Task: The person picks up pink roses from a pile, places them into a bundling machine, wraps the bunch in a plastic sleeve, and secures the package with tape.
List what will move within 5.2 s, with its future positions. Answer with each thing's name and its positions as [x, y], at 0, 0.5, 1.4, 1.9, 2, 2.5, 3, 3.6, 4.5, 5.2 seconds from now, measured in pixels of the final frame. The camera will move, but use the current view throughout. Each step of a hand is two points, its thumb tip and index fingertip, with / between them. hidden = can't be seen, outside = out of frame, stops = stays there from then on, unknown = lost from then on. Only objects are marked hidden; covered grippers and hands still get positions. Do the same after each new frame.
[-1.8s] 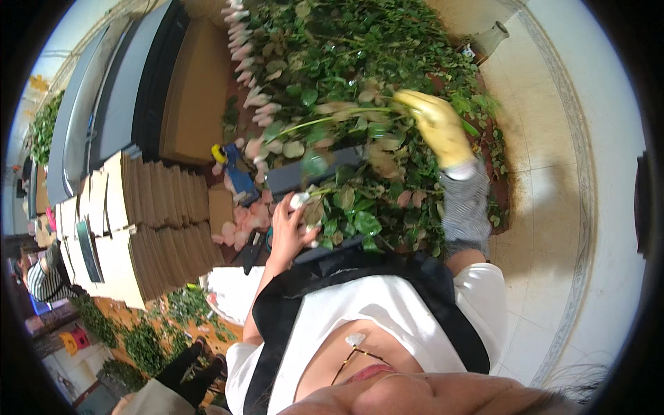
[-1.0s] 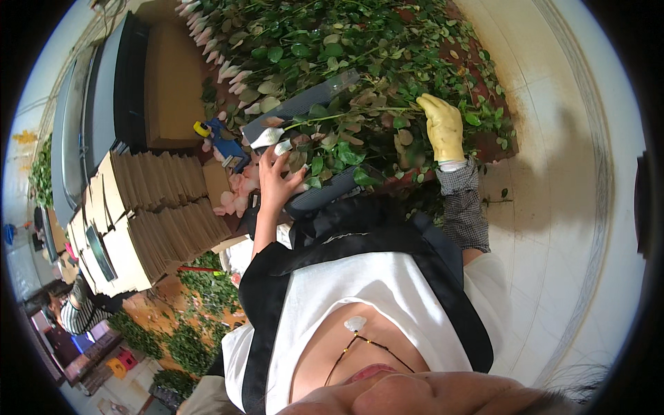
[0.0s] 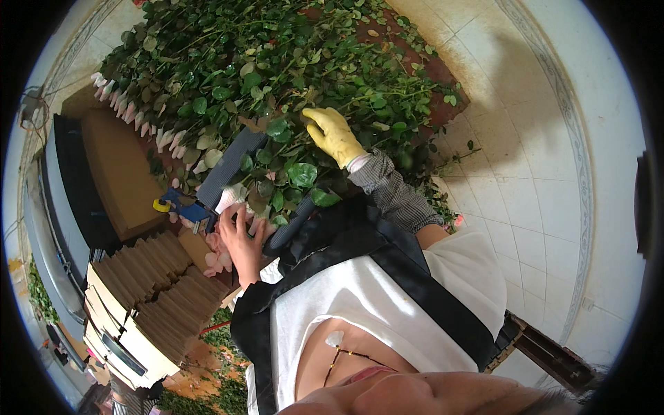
long-stemmed pink rose: [268, 154] [265, 161] [265, 161] [264, 155] [259, 160] [262, 159] [258, 158] [241, 179] [241, 179] [250, 180]
white mesh bud sleeve: [227, 199] [229, 200] [229, 200] [245, 185] [242, 191] [253, 178] [238, 250] hidden hidden hidden
white mesh bud sleeve: hidden [262, 216] [219, 242] [218, 231] [226, 246] [220, 248] [236, 262] hidden hidden hidden
white mesh bud sleeve: [242, 207] [245, 211] [245, 211] [214, 226] [224, 244] [212, 248] [230, 263] hidden hidden hidden
left hand: [259, 223]/[242, 208] [267, 231]/[263, 237] [219, 250]/[222, 250] [217, 235]/[223, 234] [215, 241]/[219, 243] [215, 242]/[214, 239] [234, 259]/[235, 260] [233, 298]/[236, 292] [259, 229]/[253, 222] [276, 221]/[267, 218]
right hand: [310, 130]/[304, 113] [288, 212]/[286, 202] [282, 194]/[285, 191] [270, 190]/[270, 182] [268, 190]/[269, 180] [263, 179]/[264, 173] [260, 168]/[263, 163] [278, 190]/[257, 183] [289, 217]/[282, 206] [257, 201]/[255, 191]

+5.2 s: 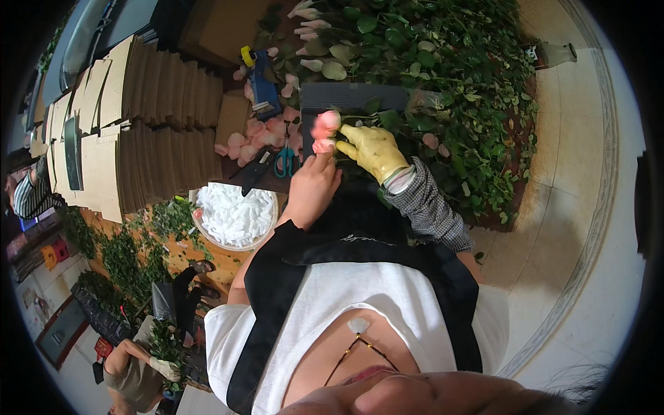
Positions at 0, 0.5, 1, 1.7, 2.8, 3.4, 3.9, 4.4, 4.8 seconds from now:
small brown cardboard sheet: [232, 117] [232, 117] [232, 117] [232, 117] [214, 114] [332, 138] [330, 143] [327, 137] [328, 137]
left hand: [337, 172]/[333, 163] [330, 138]/[318, 125] [331, 137]/[318, 125] [238, 120]/[230, 119] [233, 118]/[206, 113] [324, 146]/[300, 141] [332, 169]/[335, 124] [331, 161]/[335, 126] [333, 162]/[336, 126]
right hand: [340, 143]/[345, 133] [352, 137]/[343, 117] [341, 133]/[335, 114] [336, 152]/[336, 132] [335, 153]/[338, 134] [342, 135]/[344, 125] [338, 143]/[342, 128] [375, 192]/[373, 164] [348, 184]/[357, 174]

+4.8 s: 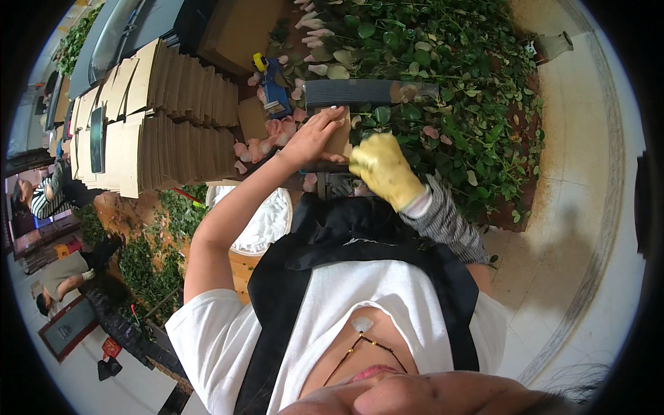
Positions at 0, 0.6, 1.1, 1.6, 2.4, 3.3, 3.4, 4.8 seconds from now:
small brown cardboard sheet: [334, 133] [337, 117] hidden hidden hidden hidden hidden hidden
black stapler: [264, 169] [264, 169] [264, 169] [264, 169] [310, 149] [312, 187] [310, 185] [405, 162]
left hand: [339, 156]/[342, 122] [333, 163]/[342, 132] [334, 152]/[327, 118] [327, 158]/[319, 138] [304, 174]/[284, 142] [291, 188]/[298, 168] [290, 184]/[298, 166] [371, 183]/[377, 131]
right hand: [351, 173]/[359, 162] [356, 89]/[354, 59] [376, 133]/[374, 117] [349, 148]/[336, 126] [348, 153]/[338, 134] [352, 145]/[338, 130] [352, 145]/[339, 130] [398, 168]/[394, 165]

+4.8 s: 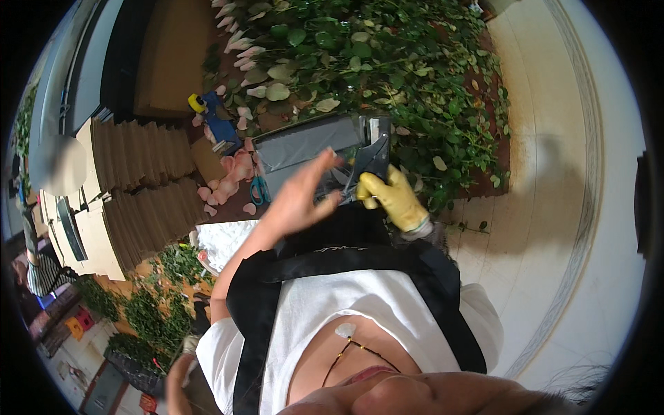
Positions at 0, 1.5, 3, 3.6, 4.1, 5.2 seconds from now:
gray corrugated wrapper with plastic sleeve: [311, 158] [309, 156] [286, 168] [286, 168] [286, 168] [316, 154]
black stapler: [368, 166] [437, 153] [233, 197] stops
strip of clear tape: hidden hidden hidden hidden [223, 169] [380, 144]
left hand: [337, 203]/[330, 150] [353, 192]/[360, 184] [232, 191]/[225, 182] [241, 184]/[239, 174] [223, 160]/[234, 158] [362, 173]/[354, 112]
right hand: [360, 181]/[357, 176] [431, 171]/[424, 160] [225, 166]/[238, 161] [283, 179]/[289, 176] [228, 188]/[231, 199] [405, 156]/[390, 165]

